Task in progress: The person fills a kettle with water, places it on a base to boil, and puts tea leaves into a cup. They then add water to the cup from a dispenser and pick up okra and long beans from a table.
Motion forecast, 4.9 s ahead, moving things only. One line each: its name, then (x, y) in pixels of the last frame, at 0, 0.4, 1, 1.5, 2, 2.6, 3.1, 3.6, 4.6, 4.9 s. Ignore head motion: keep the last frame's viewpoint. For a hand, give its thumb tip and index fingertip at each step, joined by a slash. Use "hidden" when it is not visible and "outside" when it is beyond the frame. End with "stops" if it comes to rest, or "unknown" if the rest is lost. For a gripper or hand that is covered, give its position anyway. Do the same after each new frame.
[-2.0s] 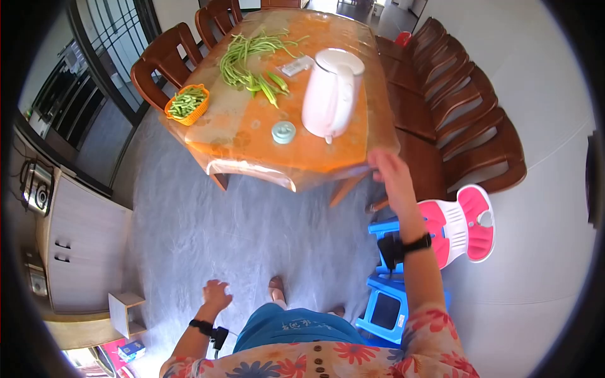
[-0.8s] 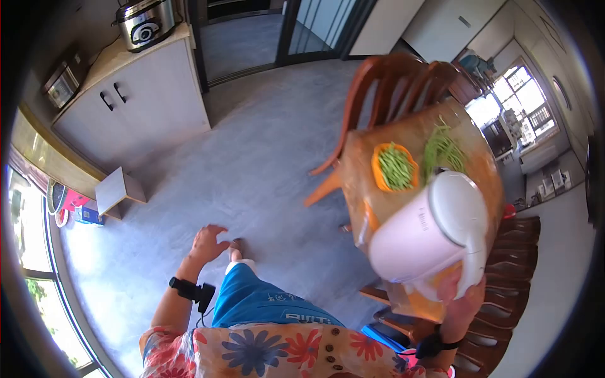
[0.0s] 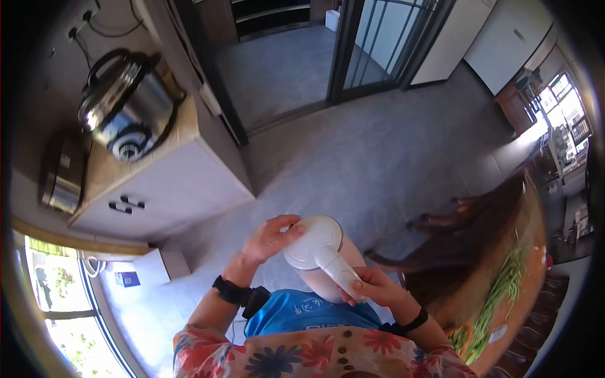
pink electric kettle with white lid: (324, 257) (300, 99) (278, 8) outside outside (149, 4) (125, 19) (124, 28) (117, 28) (117, 27)
left hand: (304, 228)/(301, 221) (284, 90)/(282, 95) (269, 1)/(265, 4) outside (202, 1)/(199, 5) (158, 10)/(155, 12) (134, 11)/(132, 16) (129, 26)/(128, 27) (123, 24)/(122, 27) (123, 24)/(121, 26)
right hand: (352, 283)/(342, 290) (323, 105)/(319, 118) (296, 14)/(296, 20) (256, 1)/(256, 3) outside outside (134, 16)/(132, 18) (137, 23)/(132, 25) (106, 53)/(102, 56) (104, 46)/(101, 49)

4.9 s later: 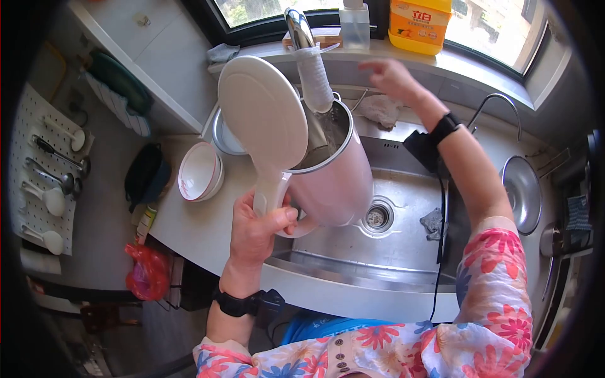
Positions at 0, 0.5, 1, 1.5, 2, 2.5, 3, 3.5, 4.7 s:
pink electric kettle with white lid: (315, 165) (309, 169) (289, 171) (290, 177) (289, 183) (289, 188) (291, 191) stops
chrome gooseneck faucet: (315, 64) (301, 59) (307, 74) stops
left hand: (291, 212)/(287, 199) (290, 214)/(285, 202) (269, 216)/(267, 201) (274, 221)/(270, 210) (272, 226)/(268, 213) (273, 232)/(271, 219) (279, 235)/(275, 222) (281, 235)/(276, 223) (284, 236)/(279, 223)
right hand: (371, 81)/(362, 72) (307, 39)/(294, 33) (383, 157)/(366, 137) (408, 282)/(405, 276) (398, 290)/(393, 286) stops

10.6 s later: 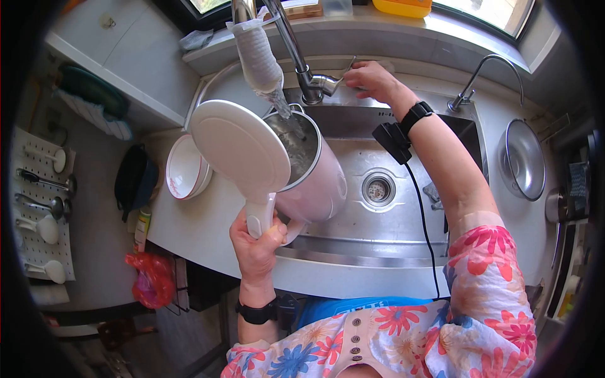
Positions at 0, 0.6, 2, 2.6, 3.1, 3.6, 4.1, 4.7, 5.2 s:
pink electric kettle with white lid: (289, 172) (292, 173) (276, 187) (184, 304) outside (141, 376) (116, 352) (87, 294) (74, 251)
left hand: (281, 227)/(274, 213) (283, 227)/(274, 210) (269, 250)/(262, 234) (201, 356)/(193, 337) outside outside (123, 361)/(121, 360) (89, 303)/(89, 302) (75, 259)/(75, 258)
right hand: (344, 76)/(347, 69) (344, 75)/(348, 69) (378, 118)/(368, 103) (327, 266)/(315, 236) outside (138, 373)/(129, 368) (107, 344)/(105, 342) (81, 272)/(81, 271) (72, 228)/(72, 227)

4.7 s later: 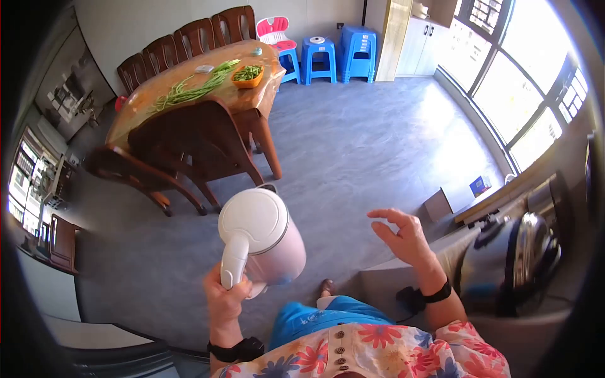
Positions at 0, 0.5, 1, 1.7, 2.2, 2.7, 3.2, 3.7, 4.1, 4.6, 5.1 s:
pink electric kettle with white lid: (263, 237) (301, 86) (318, 40) (315, 19) (314, 25) (312, 30) (313, 34) (314, 35) (320, 35) stops
left hand: (248, 283)/(243, 273) (291, 81)/(289, 78) (317, 32)/(314, 32) (315, 13)/(314, 12) (319, 15)/(317, 15) (319, 21)/(317, 21) (322, 26)/(319, 26) (324, 27)/(321, 27) (320, 32)/(317, 32) (315, 45)/(311, 43) (316, 48)/(314, 48)
right hand: (375, 225)/(373, 215) (382, 75)/(381, 74) (379, 33)/(378, 34) (353, 19)/(352, 20) (328, 23)/(327, 30) (323, 27)/(322, 34) (323, 30)/(323, 36) (323, 31)/(323, 37) (328, 39)/(328, 43) (328, 44)/(329, 48) (318, 41)/(321, 46)

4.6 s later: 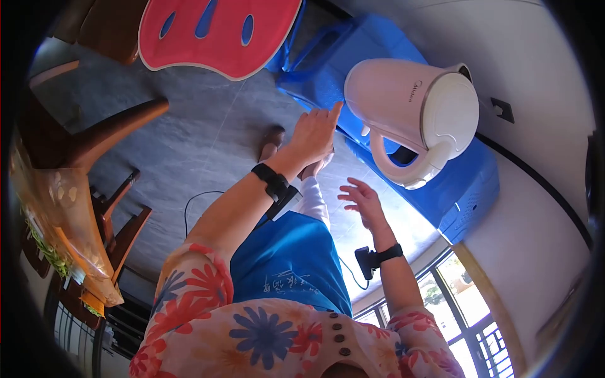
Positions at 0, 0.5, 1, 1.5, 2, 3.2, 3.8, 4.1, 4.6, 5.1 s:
white cloth: hidden hidden hidden hidden hidden (527, 230) (527, 230) (528, 233) (538, 241) (550, 268)
black power cord: hidden hidden hidden hidden hidden (520, 243) (520, 243) (519, 244) (532, 254) (540, 280)
left hand: (329, 135)/(337, 104) (313, 151)/(318, 131) (300, 167)/(302, 154) (306, 189)/(316, 176) (405, 242)/(410, 234) (469, 280)/(473, 276) (525, 257)/(529, 253) (527, 249)/(529, 243) (539, 259)/(540, 253) (544, 285)/(548, 280)
right hand: (349, 188)/(348, 180) (363, 129)/(355, 136) (362, 130)/(358, 146) (403, 217)/(395, 220) (420, 292)/(416, 289) (506, 284)/(507, 278) (506, 283)/(506, 279) (506, 283)/(506, 279) (506, 284)/(507, 280) (496, 294)/(498, 288)

